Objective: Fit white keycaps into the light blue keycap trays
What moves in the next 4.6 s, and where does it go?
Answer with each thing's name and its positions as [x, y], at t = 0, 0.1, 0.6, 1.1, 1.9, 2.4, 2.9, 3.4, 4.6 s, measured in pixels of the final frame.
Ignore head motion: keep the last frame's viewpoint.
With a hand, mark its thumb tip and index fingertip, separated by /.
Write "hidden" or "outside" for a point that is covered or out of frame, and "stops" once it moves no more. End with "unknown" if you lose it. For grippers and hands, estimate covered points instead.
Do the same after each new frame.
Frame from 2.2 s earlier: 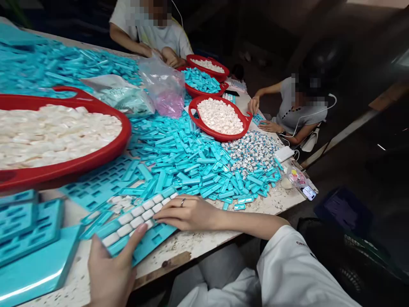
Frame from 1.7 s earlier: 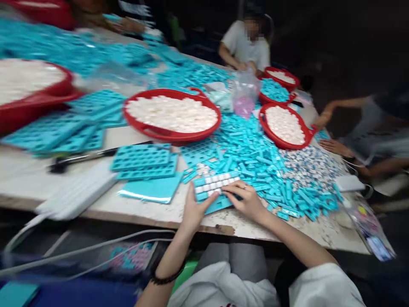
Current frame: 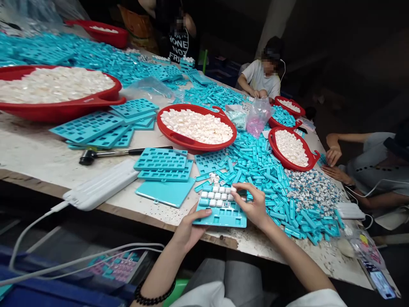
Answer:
light blue keycap tray with white keys: [221, 209] [220, 202] [219, 201] [218, 199] [219, 197] [221, 195] [222, 196] [219, 195] [227, 216]
white keycap: [233, 189] [232, 189] [231, 195] [223, 201] [226, 197] [228, 197] [229, 197] [224, 194] hidden
left hand: [213, 209]/[214, 191] [212, 210]/[217, 193] [221, 202]/[219, 189] [221, 202]/[217, 188] [227, 195]/[214, 184] [229, 195]/[216, 183] [232, 195]/[219, 182] [226, 195]/[215, 185] [222, 222]/[223, 204]
right hand: [233, 192]/[231, 187] [233, 193]/[232, 188] [231, 200]/[231, 195] [226, 202]/[225, 199] [229, 198]/[226, 196] [231, 201]/[229, 187] [232, 203]/[229, 189] [286, 183]/[283, 181] [235, 212]/[232, 209]

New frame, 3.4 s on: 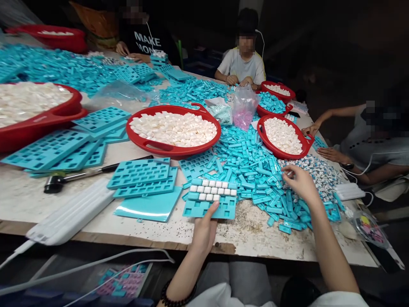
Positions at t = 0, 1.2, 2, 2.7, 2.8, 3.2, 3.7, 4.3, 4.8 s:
light blue keycap tray with white keys: [210, 200] [220, 222] [220, 216] [220, 215] [220, 217] [220, 216] [219, 215] [219, 217] [226, 217]
white keycap: hidden hidden hidden hidden hidden hidden hidden [205, 187] [230, 205]
left hand: [218, 199]/[205, 189] [216, 228]/[215, 209] [217, 218]/[216, 200] [217, 217]/[217, 200] [217, 217]/[217, 200] [217, 217]/[217, 200] [216, 216]/[216, 200] [208, 189]/[211, 184] [231, 207]/[233, 193]
right hand: [282, 175]/[279, 173] [228, 217]/[224, 214] [231, 215]/[223, 211] [233, 212]/[228, 211] [233, 212]/[229, 212] [231, 211]/[228, 211] [231, 212]/[227, 213] [235, 207]/[226, 206] [236, 209]/[230, 205]

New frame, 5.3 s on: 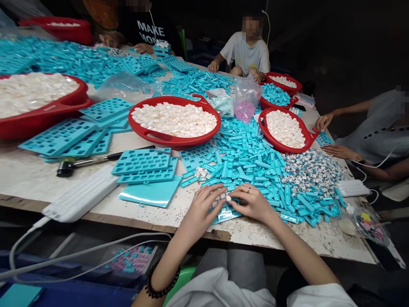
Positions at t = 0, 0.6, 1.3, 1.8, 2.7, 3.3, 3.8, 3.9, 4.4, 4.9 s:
light blue keycap tray with white keys: [222, 206] [217, 207] [213, 207] [214, 207] [215, 207] stops
left hand: [223, 200]/[228, 191] [221, 212]/[229, 201] [228, 223]/[229, 199] [228, 222]/[231, 201] [228, 221]/[231, 201] [224, 213]/[230, 201] [228, 200]/[229, 201] stops
right hand: [230, 201]/[226, 198] [228, 204]/[224, 199] [231, 205]/[225, 200] [235, 209]/[225, 200] [234, 207]/[224, 201] [229, 202]/[224, 200] stops

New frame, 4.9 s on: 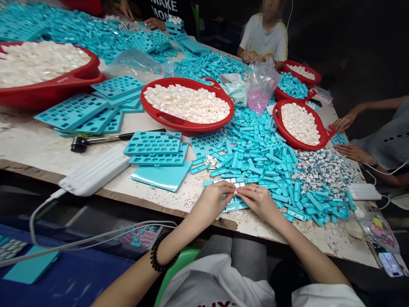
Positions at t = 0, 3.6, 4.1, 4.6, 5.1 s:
light blue keycap tray with white keys: [226, 195] [228, 193] [226, 201] [218, 204] [218, 207]
left hand: [235, 193]/[238, 193] [230, 193]/[239, 177] [228, 200]/[235, 184] [231, 201]/[231, 187] [231, 203]/[235, 177]
right hand: [239, 195]/[233, 192] [234, 193]/[235, 190] [236, 201]/[235, 197] [232, 203]/[234, 200] [235, 205]/[233, 202]

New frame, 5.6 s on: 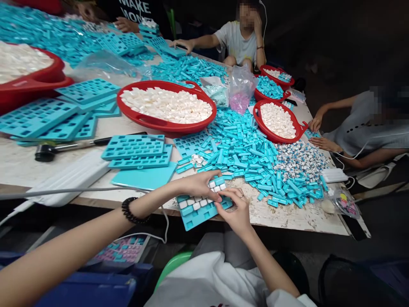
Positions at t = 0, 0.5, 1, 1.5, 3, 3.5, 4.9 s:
light blue keycap tray with white keys: [204, 202] [204, 203] [204, 209] [206, 207] [213, 184] [215, 184] [214, 194]
left hand: [222, 200]/[223, 174] [220, 203]/[225, 179] [220, 208]/[227, 184] [225, 189]/[229, 184] [204, 174]/[200, 166] [204, 174]/[201, 164] [204, 184]/[203, 174]
right hand: [219, 202]/[217, 194] [215, 204]/[225, 189] [212, 208]/[224, 187] [216, 200]/[222, 182] [274, 157]/[274, 154] [284, 158]/[285, 159] [233, 195]/[232, 193]

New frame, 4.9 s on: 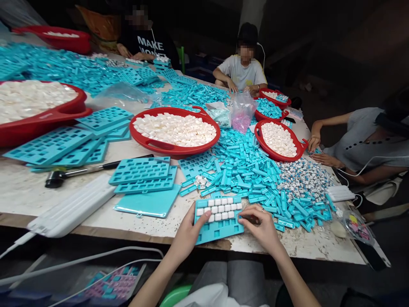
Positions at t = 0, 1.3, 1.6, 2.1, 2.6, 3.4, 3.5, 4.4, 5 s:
light blue keycap: hidden hidden hidden [274, 176] [239, 222] [248, 211] [250, 212] [246, 217] [237, 217]
left hand: [209, 208]/[208, 196] [221, 211]/[227, 204] [223, 208]/[227, 204] [223, 208]/[227, 204] [240, 225]/[242, 216] [232, 225]/[236, 216] [233, 222]/[237, 216] [228, 222]/[233, 207] [230, 235]/[240, 221]
right hand: [239, 219]/[238, 216] [236, 222]/[235, 215] [266, 181]/[267, 174] [272, 177]/[271, 174] [242, 222]/[239, 219] [243, 222]/[248, 207] [246, 221]/[250, 206] [247, 225]/[245, 213] [238, 225]/[234, 215]

